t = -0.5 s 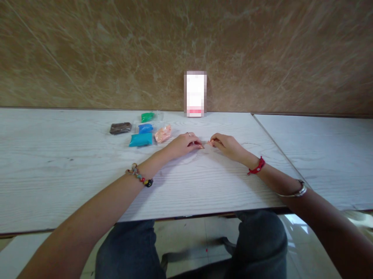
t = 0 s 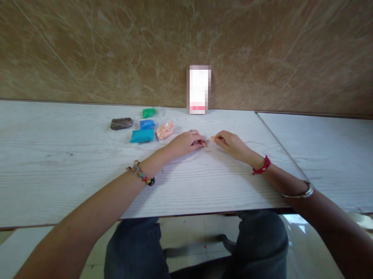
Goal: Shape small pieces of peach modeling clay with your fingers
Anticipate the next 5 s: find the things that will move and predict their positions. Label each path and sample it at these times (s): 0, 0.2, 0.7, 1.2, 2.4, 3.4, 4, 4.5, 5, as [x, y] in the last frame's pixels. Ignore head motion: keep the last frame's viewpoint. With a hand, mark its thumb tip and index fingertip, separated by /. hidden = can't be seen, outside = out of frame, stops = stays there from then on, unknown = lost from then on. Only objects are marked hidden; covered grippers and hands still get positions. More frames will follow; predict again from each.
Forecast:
small peach clay piece: [213, 138] [215, 142] [212, 144] [209, 142] [211, 141] [213, 137] [211, 144] [212, 148] [209, 145]
left hand: [204, 145]/[206, 144] [204, 145]/[206, 144] [209, 142]/[208, 141] [202, 135]/[203, 139] [209, 139]/[209, 144] [203, 137]/[202, 140] [201, 139]/[204, 137] stops
right hand: [215, 140]/[216, 143] [215, 142]/[216, 144] [212, 145]/[212, 146] [212, 143]/[208, 141] [212, 143]/[212, 145] [213, 139]/[210, 137] [211, 147]/[209, 145] [217, 152]/[214, 155] [213, 148]/[208, 149]

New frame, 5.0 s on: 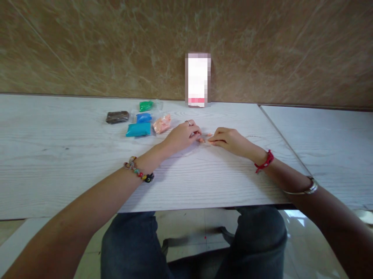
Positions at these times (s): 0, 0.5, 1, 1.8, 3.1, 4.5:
right hand: [212, 143]/[207, 143] [212, 141]/[209, 144] [211, 140]/[209, 144] [209, 141]/[207, 141] [213, 151]/[210, 145] [211, 137]/[210, 138]

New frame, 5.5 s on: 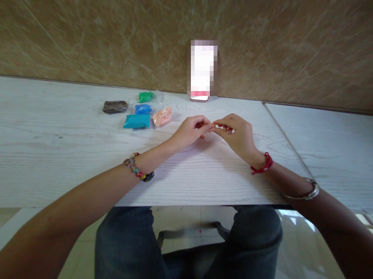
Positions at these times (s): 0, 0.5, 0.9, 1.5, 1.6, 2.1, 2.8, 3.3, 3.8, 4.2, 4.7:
small peach clay piece: [212, 126] [211, 130] [212, 131] [212, 127] [212, 127] [219, 128] [209, 125] [208, 129] [207, 133] [208, 130] [212, 144]
left hand: [213, 127]/[212, 130] [209, 127]/[207, 127] [210, 128]/[210, 131] [212, 125]/[214, 133] [211, 125]/[215, 133] [195, 114]/[200, 120] [196, 117]/[201, 123] [199, 121]/[201, 125] [205, 130]/[205, 133] [205, 125]/[205, 131] [198, 128]/[196, 131]
right hand: [212, 129]/[211, 127] [212, 132]/[213, 135] [211, 132]/[213, 135] [213, 129]/[212, 129] [214, 128]/[214, 130] [219, 127]/[220, 130] [209, 124]/[208, 127] [205, 129]/[208, 126] [204, 132]/[207, 125] [209, 130]/[207, 133] [211, 144]/[217, 146]

